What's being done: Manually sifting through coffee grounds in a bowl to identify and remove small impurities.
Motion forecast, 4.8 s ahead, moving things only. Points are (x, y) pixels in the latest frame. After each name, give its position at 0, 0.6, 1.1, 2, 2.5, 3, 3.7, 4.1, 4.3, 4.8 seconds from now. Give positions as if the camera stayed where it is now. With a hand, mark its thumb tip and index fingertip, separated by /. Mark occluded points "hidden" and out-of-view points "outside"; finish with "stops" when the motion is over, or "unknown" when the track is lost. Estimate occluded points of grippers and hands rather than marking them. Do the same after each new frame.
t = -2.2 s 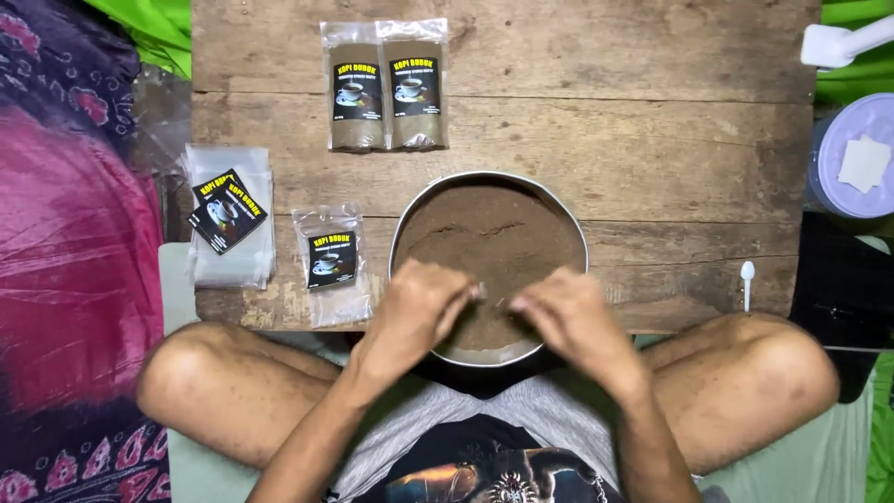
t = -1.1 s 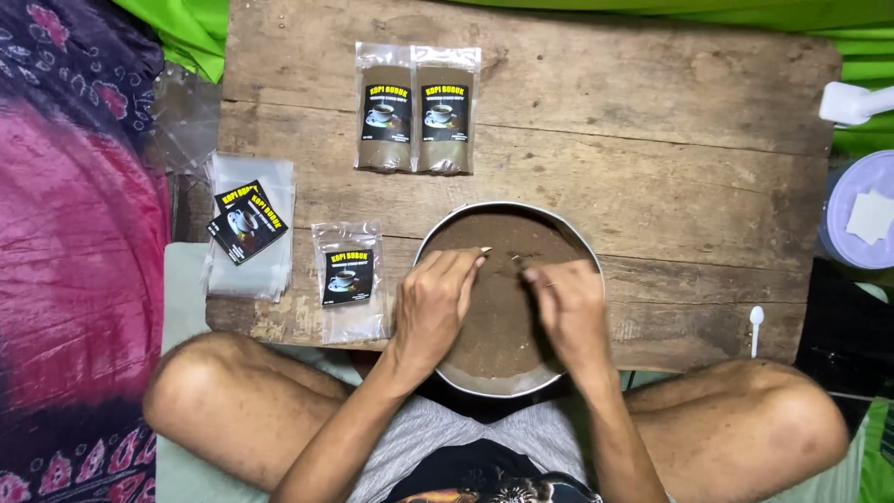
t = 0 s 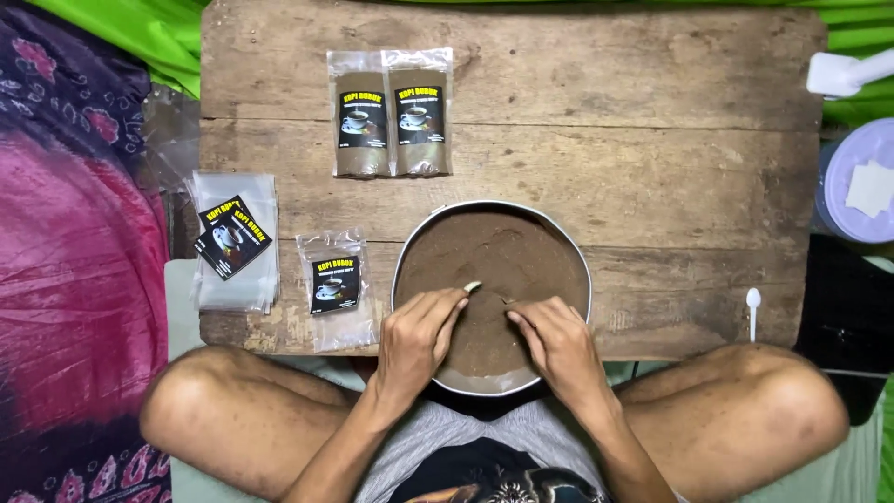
small pale spoon: (471, 286) (501, 299) (497, 271) (448, 265) (453, 273) (475, 287) (505, 301) (511, 263) (509, 271) (515, 269)
small metal fork: (508, 302) (542, 283) (535, 281) (490, 271) (498, 262) (516, 278) (539, 297) (540, 272) (536, 266) (552, 258)
left hand: (461, 305)/(468, 300) (498, 303)/(495, 306) (491, 288)/(492, 285) (446, 284)/(451, 273) (452, 286)/(455, 281) (473, 298)/(474, 293) (503, 304)/(498, 306) (508, 278)/(509, 273) stops
right hand: (515, 317)/(507, 311) (561, 298)/(553, 293) (548, 297)/(542, 290) (507, 285)/(501, 278) (518, 275)/(510, 269) (533, 293)/(525, 287) (557, 308)/(549, 301) (549, 285)/(543, 280) (550, 279)/(542, 272) (564, 278)/(560, 270)

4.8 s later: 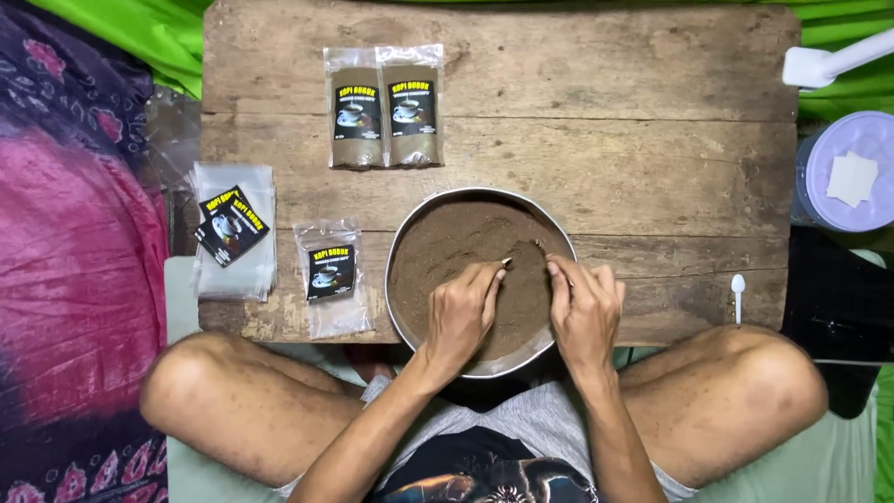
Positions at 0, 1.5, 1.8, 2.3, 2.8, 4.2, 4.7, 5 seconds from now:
small pale spoon: (506, 261) (453, 281) (452, 284) (460, 284) (470, 283) (453, 302) (465, 286) (465, 276)
small metal fork: (541, 250) (490, 275) (483, 272) (500, 270) (513, 297) (504, 294) (490, 295) (481, 286)
left hand: (500, 275)/(503, 271) (453, 290)/(454, 285) (451, 296)/(452, 293) (460, 284)/(457, 287) (468, 294)/(470, 292) (455, 302)/(448, 310) (469, 298)/(463, 298) (466, 287)/(462, 289)
right hand: (553, 269)/(549, 262) (509, 287)/(503, 281) (502, 285)/(498, 279) (525, 286)/(517, 278) (516, 302)/(513, 300) (517, 310)/(510, 301) (503, 304)/(498, 301) (493, 298)/(486, 294)

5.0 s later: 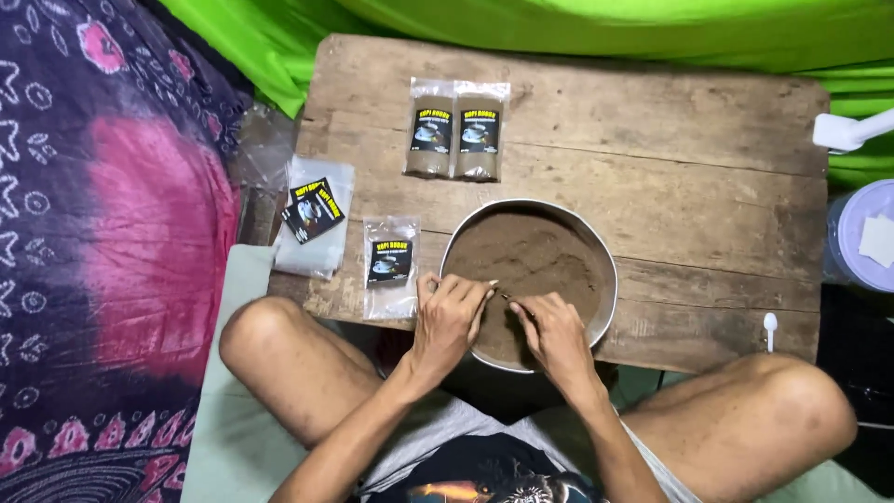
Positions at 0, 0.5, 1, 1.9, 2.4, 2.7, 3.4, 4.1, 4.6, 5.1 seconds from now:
small pale spoon: (493, 284) (489, 316) (498, 294) (491, 276) (490, 263) (489, 260) (507, 261) (552, 290) (520, 299) (488, 280)
small metal fork: (506, 296) (534, 308) (517, 331) (509, 290) (507, 287) (503, 270) (540, 264) (577, 301) (542, 309) (521, 297)
left hand: (493, 293)/(489, 295) (486, 316)/(478, 321) (497, 307)/(493, 306) (485, 283)/(484, 287) (485, 280)/(489, 273) (483, 277)/(485, 279) (508, 273)/(508, 271) (547, 301)/(548, 293) (518, 313)/(514, 314) (486, 291)/(488, 289)
right hand: (516, 308)/(509, 305) (553, 319)/(547, 307) (531, 337)/(526, 336) (523, 298)/(521, 297) (513, 291)/(509, 289) (512, 284)/(508, 283) (548, 282)/(540, 277) (584, 320)/(584, 302) (549, 321)/(543, 321) (533, 304)/(525, 301)

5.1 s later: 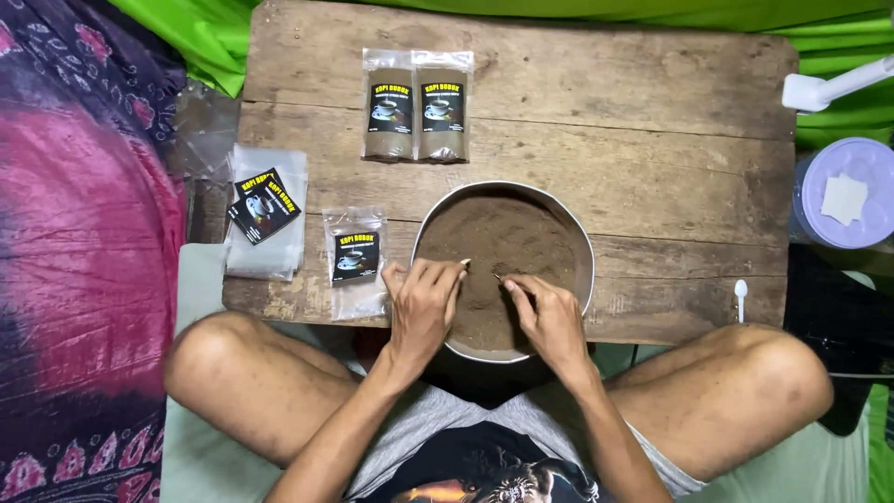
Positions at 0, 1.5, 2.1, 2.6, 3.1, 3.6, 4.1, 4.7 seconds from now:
small pale spoon: (465, 263) (461, 272) (464, 277) (456, 259) (461, 307) (460, 282) (471, 301) (469, 289)
small metal fork: (500, 278) (528, 278) (484, 273) (522, 256) (520, 299) (518, 295) (498, 325) (487, 329)
left hand: (463, 275)/(465, 272) (460, 281)/(461, 282) (464, 280)/(461, 288) (453, 271)/(454, 267) (460, 312)/(455, 321) (457, 285)/(454, 290) (471, 307)/(463, 314) (464, 299)/(462, 301)
right hand: (512, 285)/(503, 282) (546, 282)/(546, 271) (494, 289)/(491, 284) (540, 276)/(533, 268) (530, 317)/(528, 314) (533, 306)/(529, 303) (521, 341)/(517, 340) (505, 338)/(499, 334)

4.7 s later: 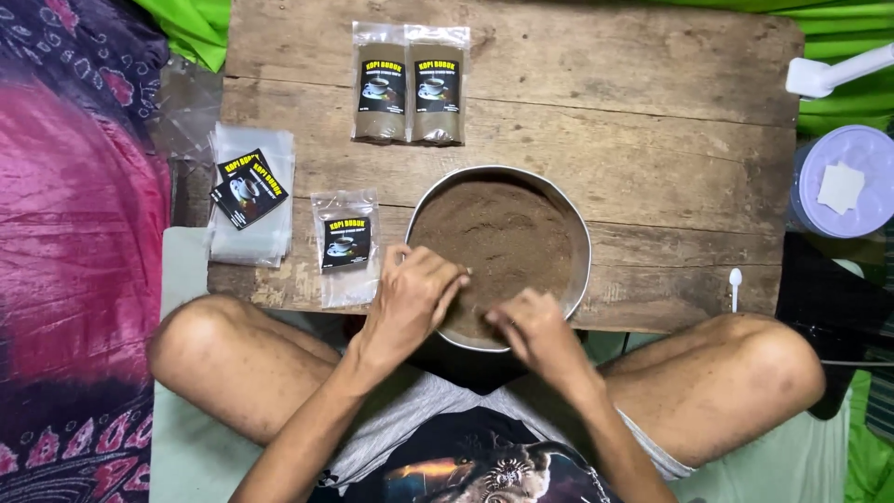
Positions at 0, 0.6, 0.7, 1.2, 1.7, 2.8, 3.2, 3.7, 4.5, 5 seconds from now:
small pale spoon: (467, 272) (458, 304) (446, 288) (449, 277) (452, 266) (447, 281) (466, 248) (460, 257) (473, 254) (466, 292)
small metal fork: (485, 313) (524, 283) (524, 324) (568, 283) (528, 272) (528, 280) (485, 252) (529, 252) (489, 281) (514, 270)
left hand: (462, 282)/(459, 284) (453, 305)/(449, 306) (445, 292)/(437, 297) (438, 294)/(434, 302) (459, 271)/(455, 268) (444, 292)/(446, 292) (463, 256)/(465, 258) (455, 270)/(457, 268) (467, 269)/(470, 266) (459, 302)/(458, 305)
right hand: (502, 322)/(496, 318) (545, 293)/(541, 287) (535, 319)/(535, 317) (567, 296)/(568, 286) (537, 267)/(540, 264) (537, 287)/(532, 286) (497, 260)/(490, 258) (551, 269)/(544, 266) (502, 292)/(499, 291) (537, 283)/(532, 282)

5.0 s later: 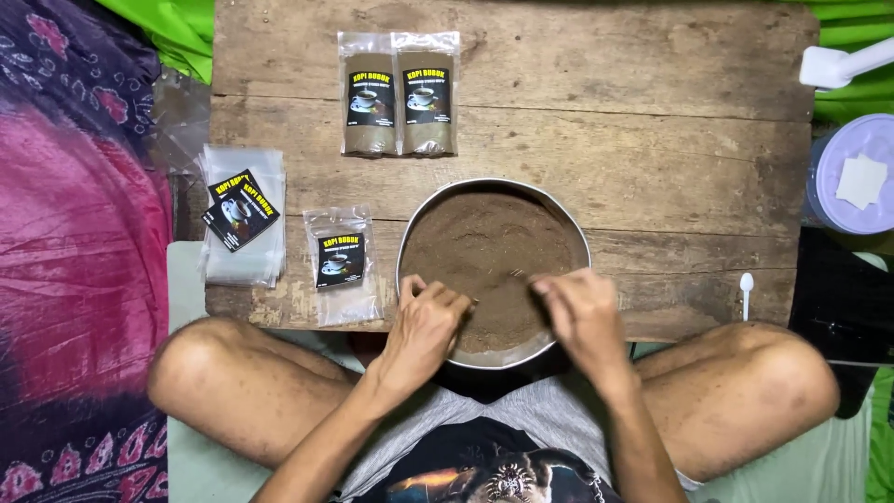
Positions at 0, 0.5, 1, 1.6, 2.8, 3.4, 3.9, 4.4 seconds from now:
small pale spoon: (472, 302) (459, 276) (472, 301) (463, 257) (475, 262) (479, 274) (475, 283) (457, 286)
small metal fork: (522, 277) (504, 312) (515, 281) (509, 271) (524, 260) (514, 304) (529, 272) (486, 309)
left hand: (465, 312)/(464, 314) (457, 287)/(451, 293) (465, 311)/(460, 315) (455, 276)/(460, 271) (470, 277)/(474, 273) (473, 292)/(476, 285) (472, 297)/(476, 291) (453, 302)/(453, 301)
right hand: (546, 290)/(541, 289) (520, 324)/(515, 322) (539, 289)/(532, 288) (520, 282)/(517, 279) (532, 272)/(525, 273) (521, 317)/(516, 314) (548, 291)/(542, 286) (503, 321)/(498, 320)

